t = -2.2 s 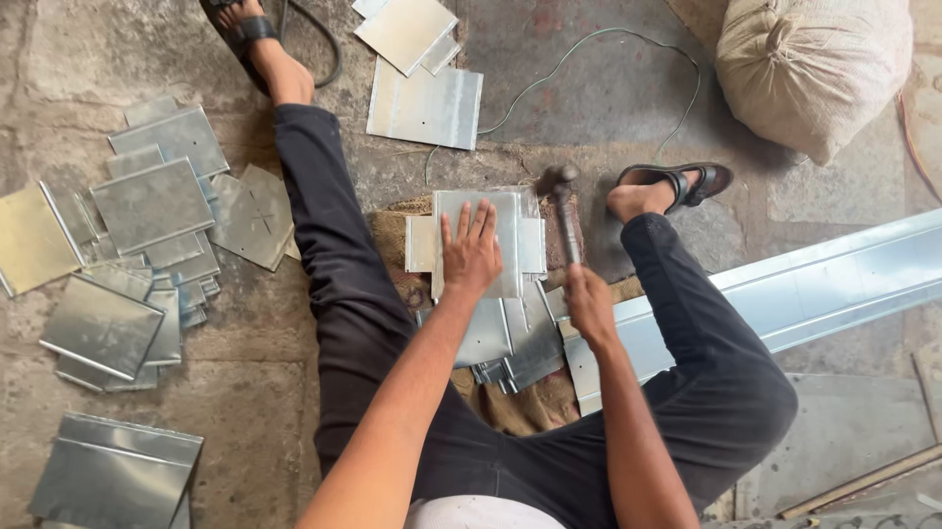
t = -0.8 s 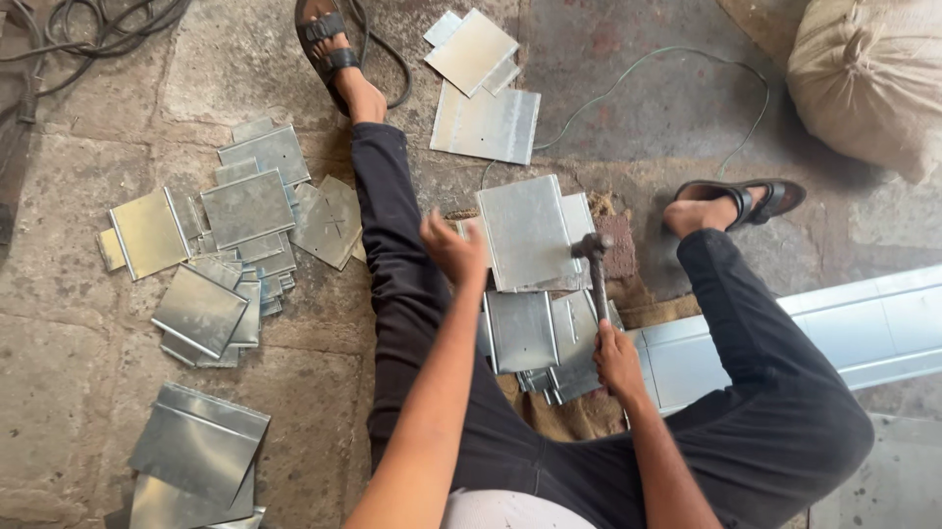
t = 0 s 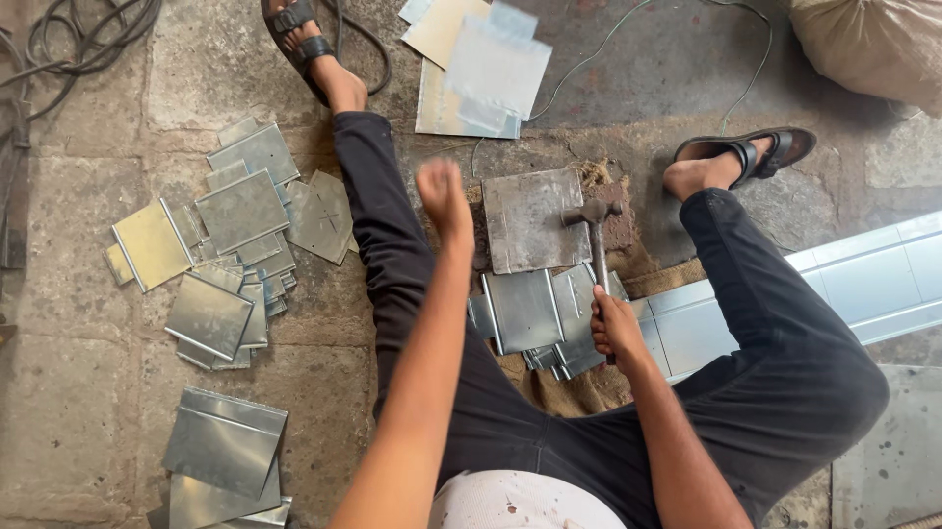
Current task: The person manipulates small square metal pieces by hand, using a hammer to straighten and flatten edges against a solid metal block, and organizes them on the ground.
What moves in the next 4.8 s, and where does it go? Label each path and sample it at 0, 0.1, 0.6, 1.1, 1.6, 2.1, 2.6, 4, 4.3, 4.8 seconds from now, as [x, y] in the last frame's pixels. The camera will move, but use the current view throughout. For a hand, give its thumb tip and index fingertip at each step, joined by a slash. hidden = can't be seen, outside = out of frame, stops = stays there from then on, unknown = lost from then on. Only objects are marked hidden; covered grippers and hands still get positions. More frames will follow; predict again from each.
ball-peen hammer: [601, 264] [602, 265] [595, 265] [570, 251] [635, 245] [626, 242] [620, 234] [632, 262] [666, 239] [631, 250]
square silver metal sheet with tabs: [523, 310] [523, 310] [525, 307] [568, 300] [547, 313] [535, 219] [507, 178] [504, 194] stops
left hand: [453, 165]/[440, 162] [465, 234]/[458, 241] [508, 269]/[500, 270] [540, 285]/[530, 281] [502, 302]/[496, 305] [502, 273]/[516, 264] [521, 193]/[521, 168] [543, 185]/[545, 160] stops
right hand: [597, 288]/[599, 313] [598, 288]/[600, 313] [579, 300]/[587, 310] [570, 284]/[575, 289] [613, 271]/[617, 268] [611, 270]/[612, 268] [603, 268]/[605, 267] [620, 294]/[613, 303] [652, 285]/[635, 299] [626, 293]/[617, 312]

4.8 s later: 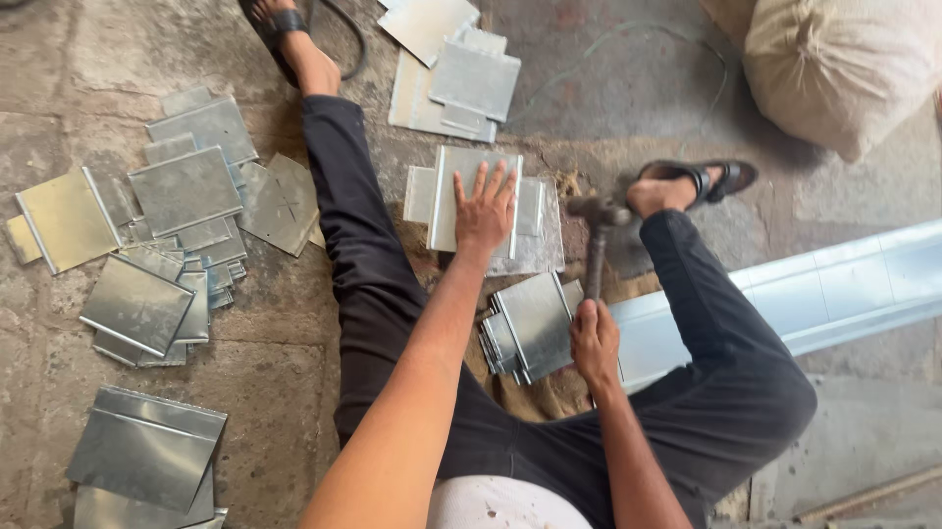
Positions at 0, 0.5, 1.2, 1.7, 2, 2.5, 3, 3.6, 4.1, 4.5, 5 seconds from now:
ball-peen hammer: [595, 266] [633, 254] [597, 265] [566, 247] [595, 237] [567, 233] [616, 223] [563, 250] [562, 266] [612, 227] [565, 225]
right hand: [588, 307]/[579, 324] [621, 294]/[603, 313] [590, 291]/[580, 304] [581, 267]/[580, 282] [585, 264]/[578, 281] [573, 256]/[569, 274] [603, 258]/[591, 265] [571, 263]/[566, 279] [573, 275]/[566, 291] [599, 252]/[585, 264] [574, 232]/[569, 249]

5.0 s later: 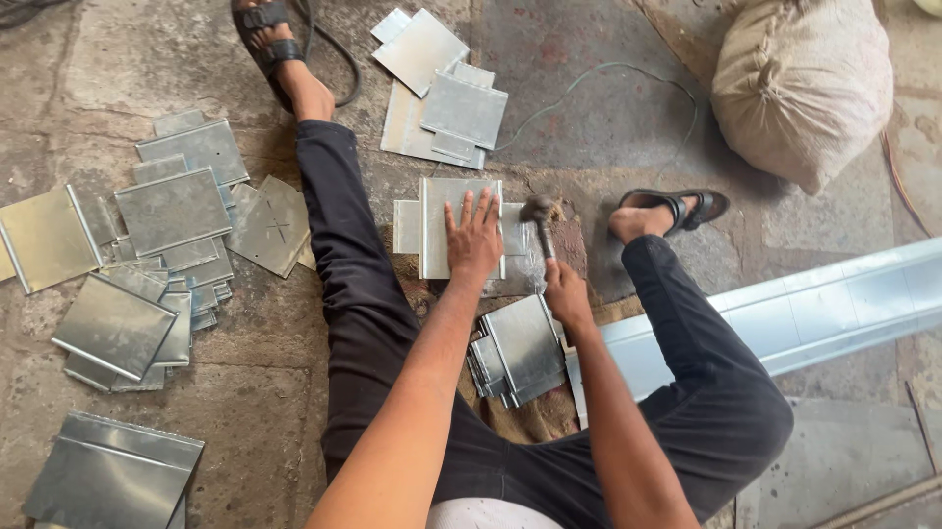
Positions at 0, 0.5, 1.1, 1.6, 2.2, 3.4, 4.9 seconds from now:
ball-peen hammer: [549, 250] [554, 292] [555, 305] [803, 407] [610, 281] [560, 299] [556, 283]
right hand: [558, 257]/[553, 273] [555, 301]/[552, 315] [555, 321]/[556, 324] [758, 408]/[745, 376] [605, 321]/[590, 333] [569, 326]/[562, 337] [561, 313]/[555, 322]

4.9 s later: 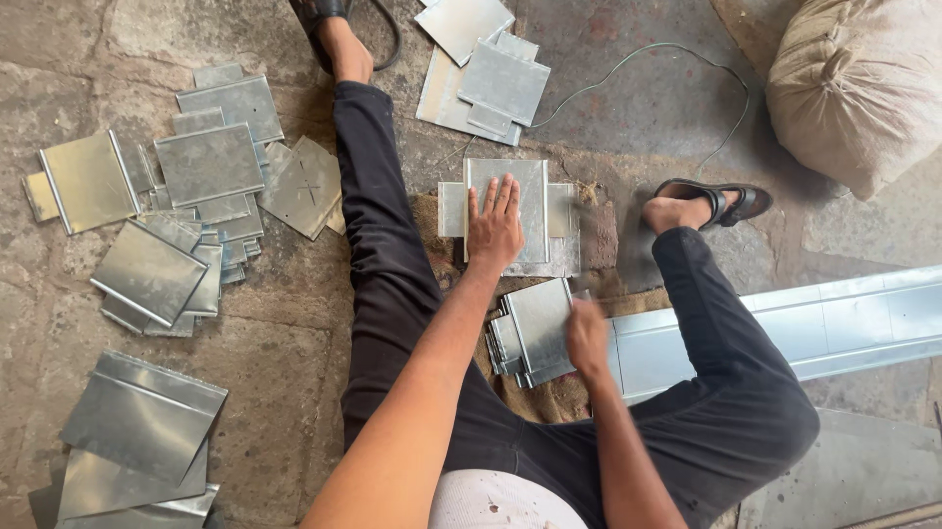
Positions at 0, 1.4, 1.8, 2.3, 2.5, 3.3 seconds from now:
ball-peen hammer: [584, 267] [805, 438] [658, 230] [615, 280] [578, 240] [608, 233]
square silver metal sheet with tabs: [506, 212] [511, 225] [510, 228] [510, 239] stops
left hand: [515, 213]/[514, 180] [517, 231]/[519, 197] [520, 239]/[519, 203] [520, 247]/[520, 211] [521, 248]/[520, 212] [521, 247]/[511, 210]
right hand: [587, 299]/[579, 307] [733, 386]/[709, 337] [660, 290]/[639, 297] [594, 311]/[593, 313] [582, 290]/[572, 307] [607, 281]/[598, 296]

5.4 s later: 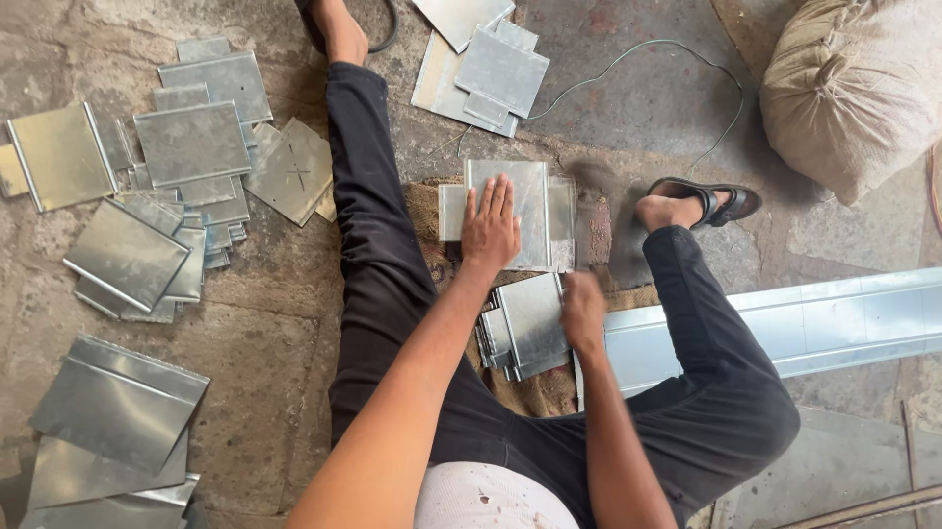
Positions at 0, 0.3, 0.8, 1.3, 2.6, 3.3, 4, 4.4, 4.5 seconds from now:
ball-peen hammer: [584, 242] [627, 210] [574, 252] [862, 420] [629, 243] [590, 253] [578, 271] [786, 418] [707, 361]
square silver metal sheet with tabs: [506, 215] [508, 216] [506, 218] [507, 218] [509, 201] [505, 194] stops
right hand: [579, 279]/[573, 294] [631, 273]/[607, 284] [587, 282]/[573, 294] [786, 402]/[745, 343] [624, 299]/[603, 312] [591, 296]/[585, 312] [588, 317]/[580, 331] [699, 407]/[677, 373] [651, 361]/[632, 349]

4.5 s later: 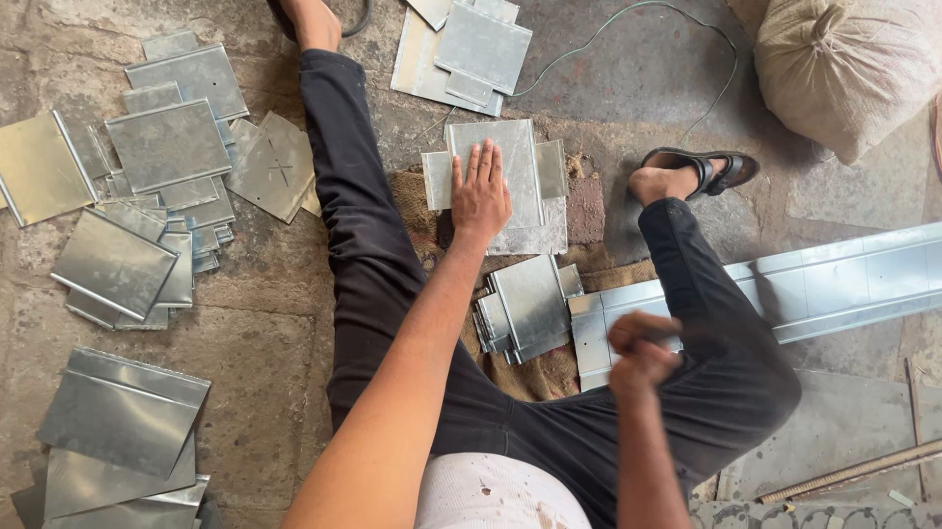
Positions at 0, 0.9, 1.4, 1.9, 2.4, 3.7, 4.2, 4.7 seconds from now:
ball-peen hammer: [706, 335] [593, 267] [582, 267] [573, 269] [588, 268] [598, 242] [574, 242] [586, 224]
square silver metal sheet with tabs: [493, 175] [491, 204] [476, 184] stops
left hand: [503, 181]/[494, 145] [504, 194]/[483, 155] [454, 194]/[398, 161] [505, 199]/[520, 164] [507, 183]/[502, 149] [511, 181]/[502, 147] stops
right hand: [650, 337]/[630, 326] [588, 302]/[579, 321] [572, 300]/[570, 301] [566, 297]/[565, 293] [585, 294]/[568, 311] [595, 280]/[586, 298] [584, 262]/[577, 281] [593, 243]/[580, 262]

